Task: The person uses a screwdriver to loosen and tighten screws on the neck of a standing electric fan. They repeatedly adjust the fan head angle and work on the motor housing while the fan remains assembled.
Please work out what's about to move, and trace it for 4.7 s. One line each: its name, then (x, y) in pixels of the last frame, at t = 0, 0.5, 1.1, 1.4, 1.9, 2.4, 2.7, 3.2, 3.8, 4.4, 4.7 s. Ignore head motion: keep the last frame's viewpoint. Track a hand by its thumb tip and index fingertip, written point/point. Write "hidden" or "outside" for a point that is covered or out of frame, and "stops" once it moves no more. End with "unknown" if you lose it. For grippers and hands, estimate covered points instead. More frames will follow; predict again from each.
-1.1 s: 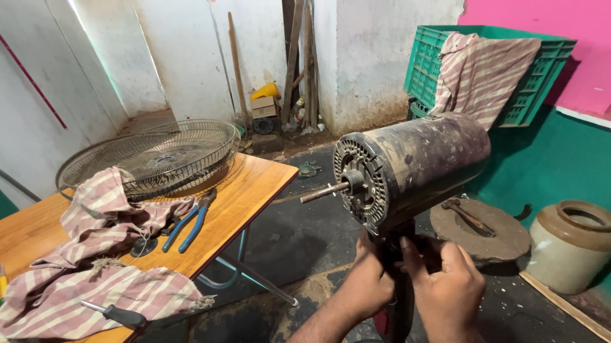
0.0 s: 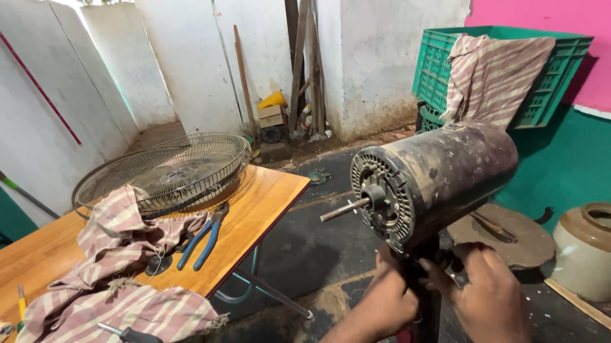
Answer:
standing fan without blades or guard: (427, 200) (419, 197) (419, 197) (420, 195) (418, 192) (396, 202) (307, 226) (307, 226) (307, 226) (360, 200) (346, 182)
left hand: (417, 283)/(431, 255) (421, 290)/(429, 250) (415, 298)/(420, 245) (413, 297)/(414, 244) (414, 297)/(415, 245) (408, 293)/(406, 245) (376, 253)/(360, 242) (367, 217)/(361, 217) (338, 251)/(329, 247) (350, 268)/(340, 237) (423, 289)/(398, 241)
right hand: (425, 265)/(454, 258) (425, 261)/(459, 267) (432, 252)/(446, 267) (434, 253)/(453, 263) (438, 246)/(452, 262) (438, 244)/(443, 261) (472, 282)/(462, 301) outside outside (392, 266)/(408, 256) (406, 287)/(410, 245)

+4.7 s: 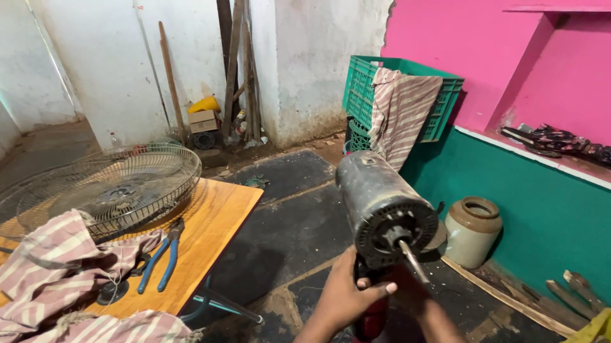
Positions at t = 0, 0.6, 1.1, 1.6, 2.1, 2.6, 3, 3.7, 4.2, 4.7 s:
standing fan without blades or guard: (384, 227) (383, 233) (379, 244) (376, 241) (375, 234) (372, 238) (370, 233) (384, 225) (377, 235) (379, 235)
pink and cream striped cloth: (62, 291) (62, 291) (62, 291) (62, 291) (62, 291) (62, 291) (62, 291) outside (21, 305) outside
left hand: (387, 282)/(364, 247) (377, 273)/(360, 247) (368, 280)/(359, 263) (367, 280)/(355, 265) (366, 282)/(355, 263) (364, 279)/(348, 257) (198, 297)/(174, 278) outside (82, 240)/(68, 226) outside
right hand: (366, 282)/(365, 248) (364, 269)/(360, 248) (362, 274)/(361, 263) (364, 272)/(362, 270) (363, 268)/(362, 269) (356, 278)/(352, 269) (350, 280)/(352, 269) (362, 275)/(362, 259) (354, 281)/(353, 268) (352, 287)/(352, 274)

